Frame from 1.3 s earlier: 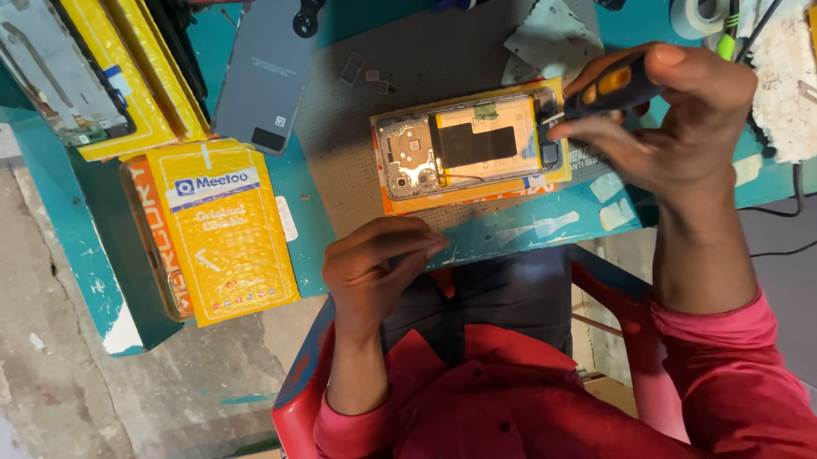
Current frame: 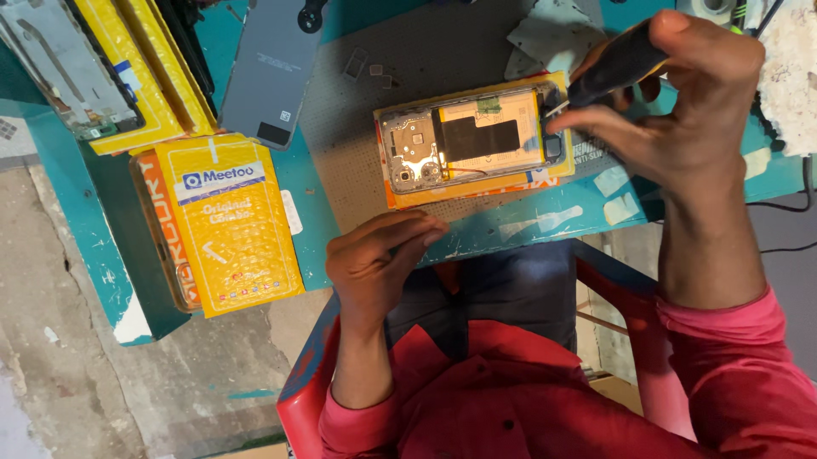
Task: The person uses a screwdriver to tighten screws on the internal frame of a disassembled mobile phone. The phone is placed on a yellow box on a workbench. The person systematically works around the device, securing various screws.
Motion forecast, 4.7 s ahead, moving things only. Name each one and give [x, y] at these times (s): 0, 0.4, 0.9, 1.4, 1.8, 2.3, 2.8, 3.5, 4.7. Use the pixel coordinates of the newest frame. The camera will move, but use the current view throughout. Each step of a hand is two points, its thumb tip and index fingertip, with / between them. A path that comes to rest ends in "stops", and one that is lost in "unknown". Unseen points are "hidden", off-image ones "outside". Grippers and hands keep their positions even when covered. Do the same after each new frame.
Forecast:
black and orange screwdriver: [613, 70] [610, 82] [620, 73] [614, 79] [616, 86] [723, 145] [690, 230] [696, 253] [725, 270]
left hand: [433, 230]/[429, 220] [432, 225]/[427, 211] [434, 224]/[427, 207] [435, 223]/[428, 205] [441, 226]/[433, 205] [513, 224]/[509, 189] [525, 235]/[509, 200] [523, 231]/[510, 203] [545, 234]/[543, 210]
right hand: [563, 127]/[639, 36] [565, 128]/[650, 45] [563, 131]/[656, 40] [564, 131]/[649, 41] [562, 129]/[650, 47] [644, 153]/outside [674, 243]/[630, 204] [699, 266]/[636, 219] [727, 266]/[661, 226]

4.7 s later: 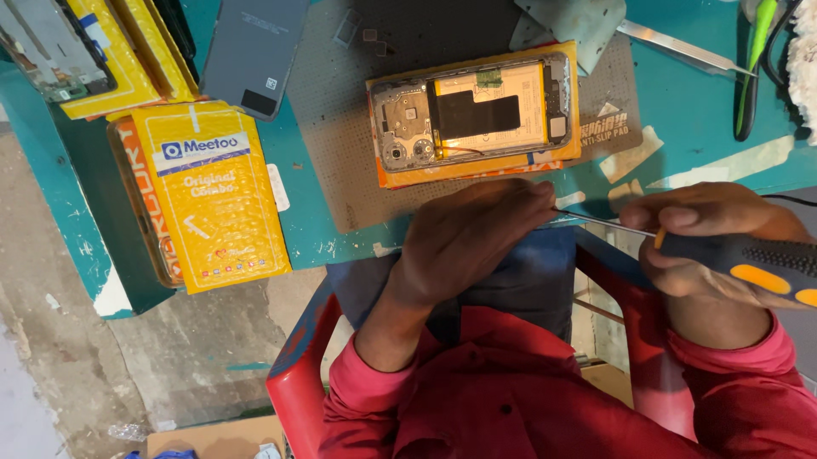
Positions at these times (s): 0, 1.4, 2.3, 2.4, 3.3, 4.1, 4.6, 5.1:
black and orange screwdriver: [740, 261] [743, 275] [688, 88] [679, 83] [660, 97] [635, 89] [637, 81] [621, 76]
left hand: [546, 218]/[545, 193] [548, 223]/[545, 202] [518, 124]/[563, 65] [517, 123]/[560, 59] [515, 121]/[559, 67] [495, 161]/[508, 120] [497, 168]/[499, 126] [494, 168]/[497, 125]
right hand: [743, 256]/[674, 211] [726, 271]/[695, 237] [643, 104]/outside [634, 104]/[792, 40] [632, 100]/[752, 64] [572, 116]/[693, 30] [579, 125]/[686, 29] [570, 121]/[660, 25]

